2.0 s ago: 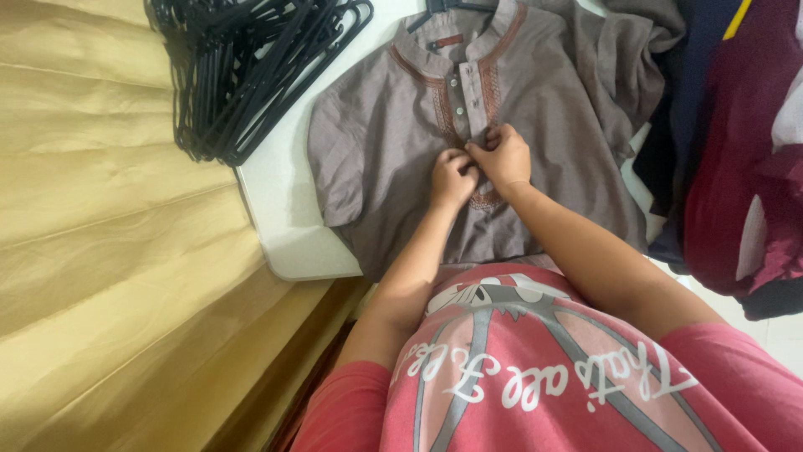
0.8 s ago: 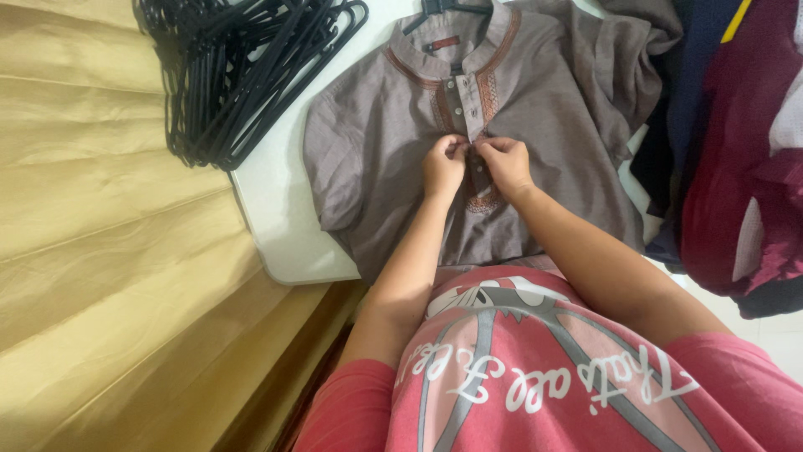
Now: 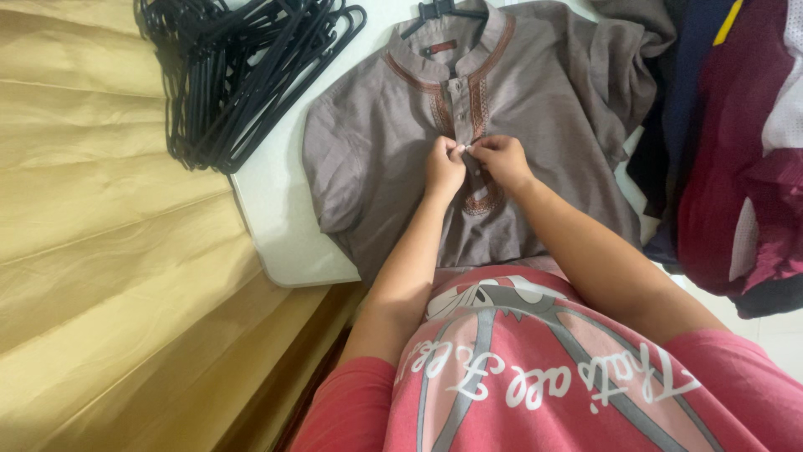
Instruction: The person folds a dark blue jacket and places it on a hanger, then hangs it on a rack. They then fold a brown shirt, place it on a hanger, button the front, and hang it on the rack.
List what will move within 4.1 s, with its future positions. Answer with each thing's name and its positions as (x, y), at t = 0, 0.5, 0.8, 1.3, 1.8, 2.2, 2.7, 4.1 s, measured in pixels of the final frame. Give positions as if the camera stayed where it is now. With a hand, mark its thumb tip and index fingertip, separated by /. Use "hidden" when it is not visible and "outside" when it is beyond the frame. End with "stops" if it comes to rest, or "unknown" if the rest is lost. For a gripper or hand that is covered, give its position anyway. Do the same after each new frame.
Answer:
left hand: (460, 145)/(455, 147) (474, 153)/(476, 142) (456, 120)/(455, 113) (460, 117)/(455, 113) (456, 119)/(454, 115) (456, 114)/(450, 118) (455, 115)/(449, 117) (458, 99)/(457, 95)
right hand: (473, 149)/(472, 150) (467, 127)/(488, 120) (476, 119)/(482, 113) (469, 114)/(475, 113) (470, 114)/(466, 115) (463, 119)/(467, 119) (468, 117)/(467, 122) (467, 99)/(469, 97)

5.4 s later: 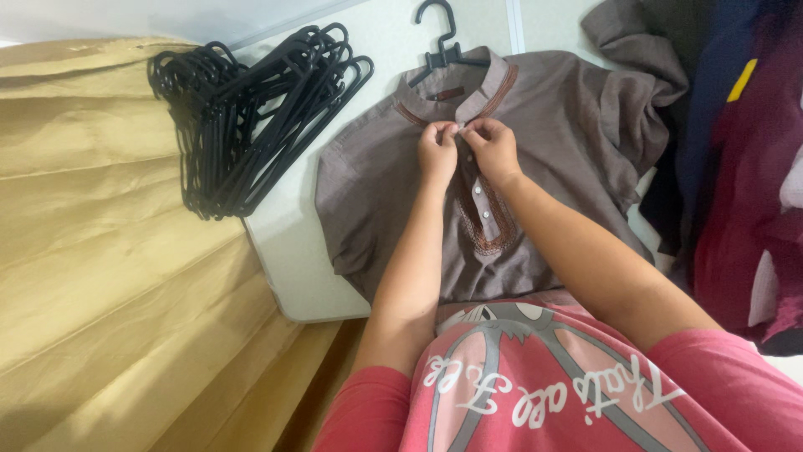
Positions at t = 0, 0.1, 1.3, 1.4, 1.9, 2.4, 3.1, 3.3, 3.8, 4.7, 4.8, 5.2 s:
brown button-up shirt: (484, 211) (484, 211) (489, 222) (488, 220) (485, 228) (475, 277) (494, 357) (514, 369) (509, 423) (392, 368) (396, 434) outside
black plastic hanger: (443, 59) (443, 59) (453, 79) (450, 88) (442, 98) (416, 159) (399, 272) (413, 297) (341, 410) outside outside outside
left hand: (454, 124)/(452, 126) (452, 123)/(451, 125) (391, 139)/(376, 119) (391, 145)/(379, 130) (373, 151)/(365, 140) (350, 187)/(334, 168) (303, 282)/(284, 274) (314, 313)/(298, 313) (290, 398)/(268, 402) outside outside outside
right hand: (464, 130)/(464, 133) (464, 130)/(465, 131) (542, 102)/(538, 78) (530, 115)/(530, 91) (537, 103)/(532, 92) (543, 129)/(542, 111) (660, 152)/(619, 131) (636, 180)/(637, 158) (656, 285)/(626, 190) (682, 234)/(664, 179) (612, 245)/(602, 206) (410, 416)/(372, 434)

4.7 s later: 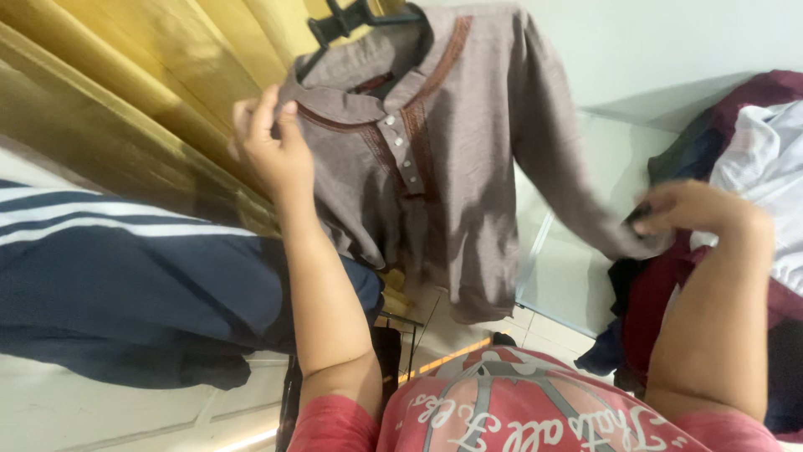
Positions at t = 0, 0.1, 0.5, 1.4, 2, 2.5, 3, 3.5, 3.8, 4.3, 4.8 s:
brown button-up shirt: (427, 176) (423, 178) (418, 177) (460, 203) (412, 234) (361, 238) (318, 191) (312, 165) (313, 168) (321, 169) (326, 194)
black plastic hanger: (341, 23) (358, 24) (372, 26) (396, 51) (320, 108) (270, 100) (225, 9) outside outside outside hidden
left hand: (293, 104)/(278, 90) (304, 102)/(292, 89) (305, 97)/(294, 82) (302, 164)/(300, 162) (245, 214)/(236, 215) (188, 195)/(173, 197) (133, 100)/(124, 104) (117, 39)/(110, 46) (112, 38)/(105, 45) (161, 57)/(122, 45) (185, 173)/(165, 167)
right hand: (643, 231)/(642, 202) (611, 142)/(615, 117) (509, 55)/(509, 17) (552, 48)/(555, 40) (453, 93)/(460, 90) (405, 101)/(408, 96) (368, 37)/(372, 31) outside outside (363, 34)/(377, 1) (410, 161)/(418, 141)

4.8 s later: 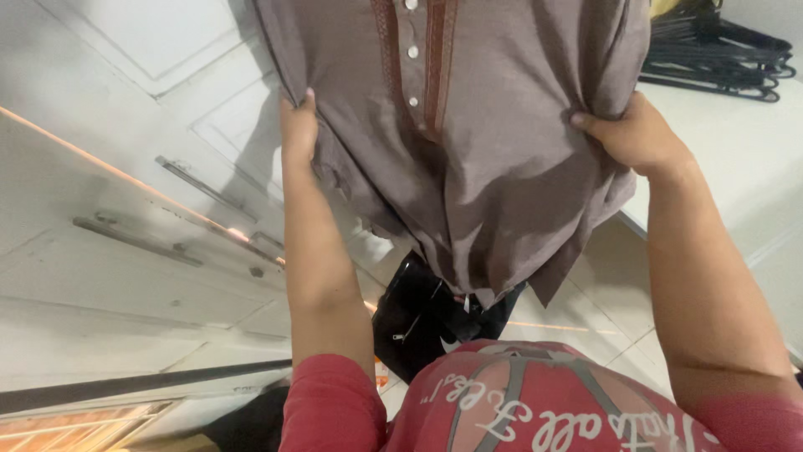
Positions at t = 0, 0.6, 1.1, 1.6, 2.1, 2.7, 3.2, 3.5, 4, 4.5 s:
brown button-up shirt: (452, 138) (468, 178) (483, 194) (470, 198) (460, 180) (483, 144) (430, 128) (395, 147) (337, 250) (337, 250)
left hand: (310, 87)/(293, 77) (334, 169)/(329, 162) (362, 180)/(346, 179) (348, 186)/(326, 183) (361, 232)/(348, 228) (494, 294)/(494, 287) (577, 291)/(577, 277) (596, 280)/(592, 263) (602, 273)/(594, 248) (634, 258)/(629, 244)
right hand: (574, 117)/(590, 91) (598, 185)/(600, 175) (618, 229)/(630, 214) (571, 274)/(596, 235) (562, 309)/(577, 289) (586, 278)/(593, 278) (630, 273)/(635, 263) (642, 284)/(638, 275) (690, 291)/(693, 277) (754, 284)/(757, 272)

